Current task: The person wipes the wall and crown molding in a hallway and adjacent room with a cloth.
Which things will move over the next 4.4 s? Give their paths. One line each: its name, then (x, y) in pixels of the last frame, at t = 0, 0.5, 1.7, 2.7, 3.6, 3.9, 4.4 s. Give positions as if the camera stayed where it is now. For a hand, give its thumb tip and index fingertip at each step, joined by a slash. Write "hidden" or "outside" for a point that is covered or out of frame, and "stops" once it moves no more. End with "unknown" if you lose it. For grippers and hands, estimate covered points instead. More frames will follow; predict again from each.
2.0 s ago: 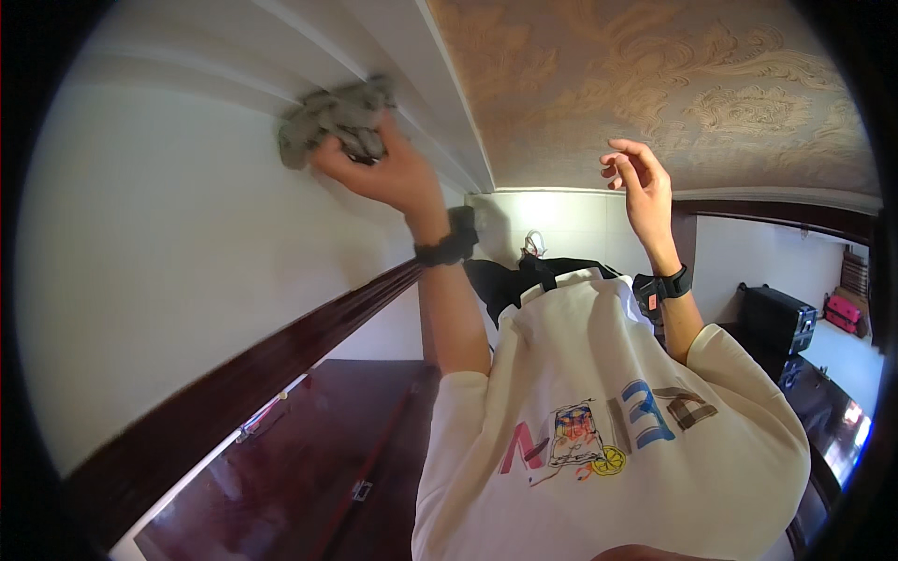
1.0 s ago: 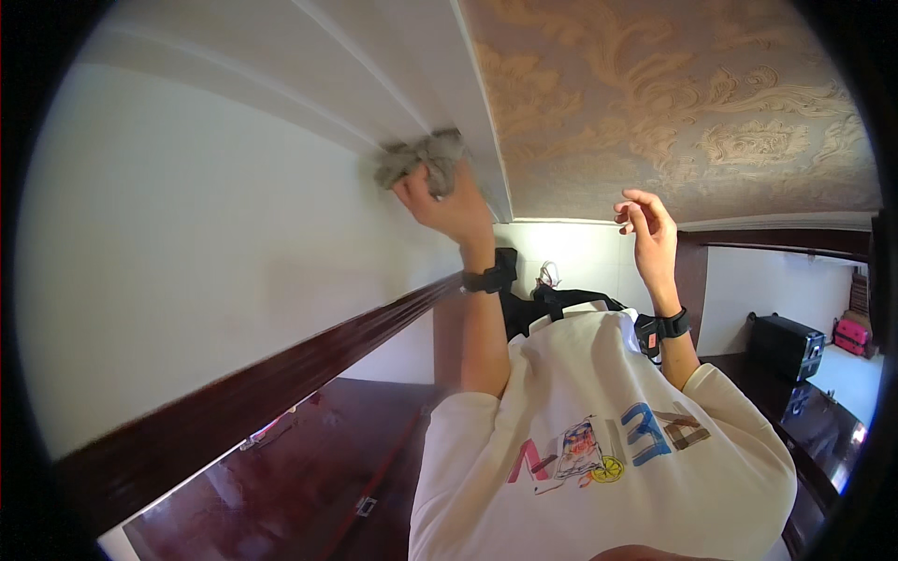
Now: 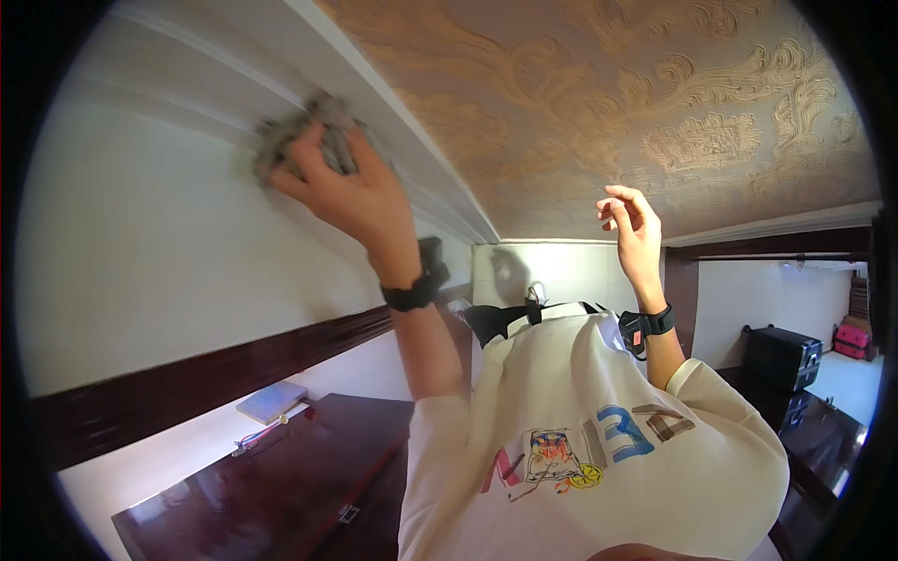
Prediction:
gray-green cleaning cloth: (320, 137) (418, 183) (565, 258) (583, 239) (571, 236) (550, 241) (531, 240)
left hand: (353, 129)/(323, 124) (446, 175)/(433, 171) (555, 266)/(568, 234) (516, 231)/(515, 218) (505, 226)/(513, 220) (517, 229)/(527, 221) (487, 231)/(492, 217)
right hand: (614, 201)/(607, 189) (624, 219)/(619, 212) (586, 249)/(583, 238) (645, 255)/(646, 245) (639, 248)/(641, 237) (612, 253)/(616, 242) (570, 246)/(568, 242)

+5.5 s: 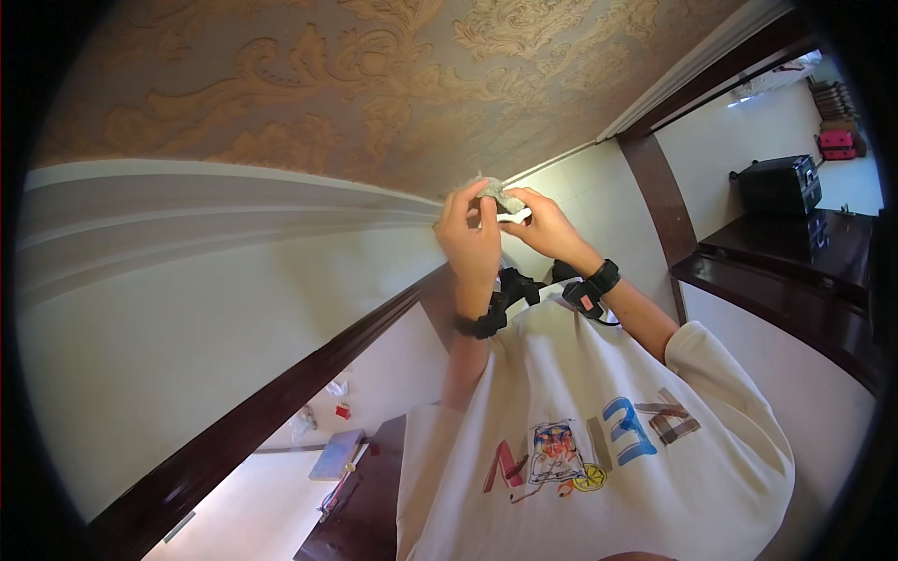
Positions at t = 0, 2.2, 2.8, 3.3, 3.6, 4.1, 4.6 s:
gray-green cleaning cloth: (491, 201) (502, 195) (502, 195) (489, 209) (512, 228) (512, 193) (503, 196)
left hand: (487, 197)/(487, 181) (473, 210)/(459, 196) (501, 213)/(473, 176) (471, 220)/(445, 179) (442, 236)/(433, 206) (453, 236)/(443, 222) (418, 194)/(414, 194)
right hand: (507, 223)/(502, 195) (573, 171)/(563, 171) (556, 201)/(537, 201) (534, 234)/(514, 214) (560, 205)/(552, 191) (581, 174)/(585, 174) (591, 187)/(586, 176)

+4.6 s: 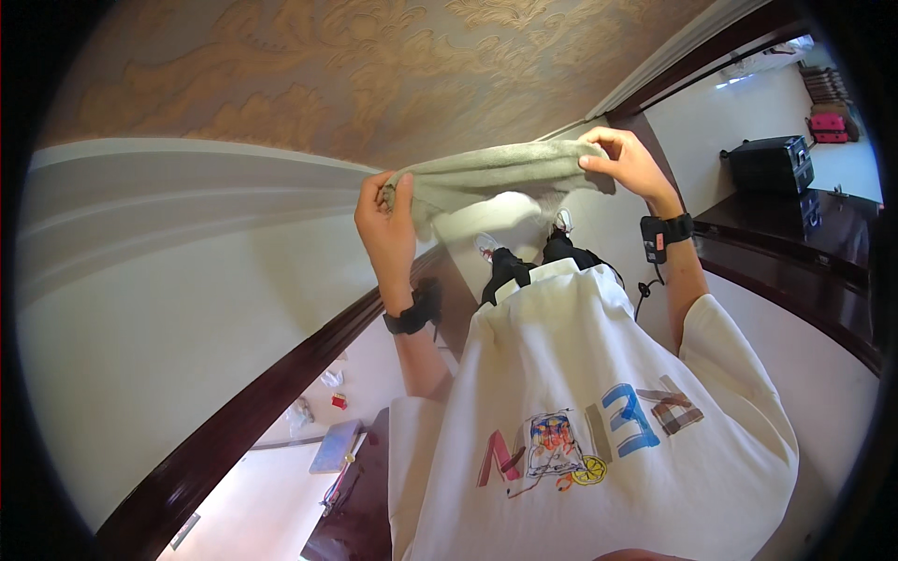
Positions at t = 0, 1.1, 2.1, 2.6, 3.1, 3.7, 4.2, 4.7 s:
gray-green cleaning cloth: (494, 175) (515, 187) (524, 157) (511, 157) (522, 173) (515, 153) (491, 162) (498, 141)
left hand: (405, 176)/(401, 177) (453, 213)/(452, 202) (447, 167)/(440, 159) (434, 176)/(433, 174) (437, 177)/(434, 172) (443, 167)/(442, 162) (479, 155)/(481, 152) (453, 157)/(505, 142)
right hand: (584, 164)/(578, 153) (552, 161)/(554, 153) (611, 146)/(612, 137) (608, 143)/(610, 137) (618, 154)/(623, 150) (583, 127)/(583, 125) (499, 152)/(495, 144) (514, 149)/(511, 134)

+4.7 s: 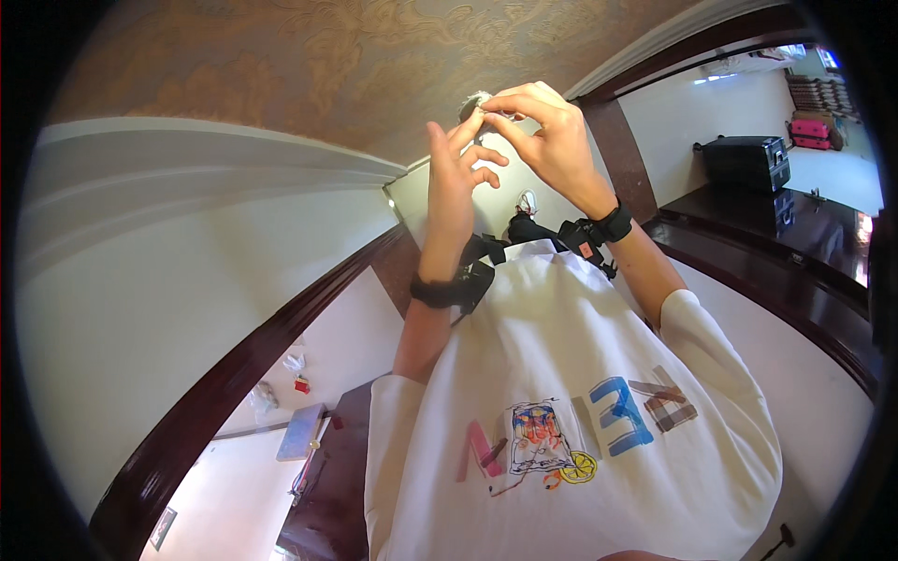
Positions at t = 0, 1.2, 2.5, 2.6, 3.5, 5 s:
gray-green cleaning cloth: (477, 109) (535, 132) (420, 154) (414, 161) (207, 129) (104, 184)
left hand: (428, 123)/(484, 112) (517, 154)/(518, 143) (371, 194)/(363, 176) (367, 198)/(362, 182) (142, 172)/(131, 171) (113, 125)/(60, 234)
right hand: (495, 118)/(492, 103) (572, 106)/(568, 104) (488, 114)/(471, 111) (477, 122)/(460, 115) outside unknown

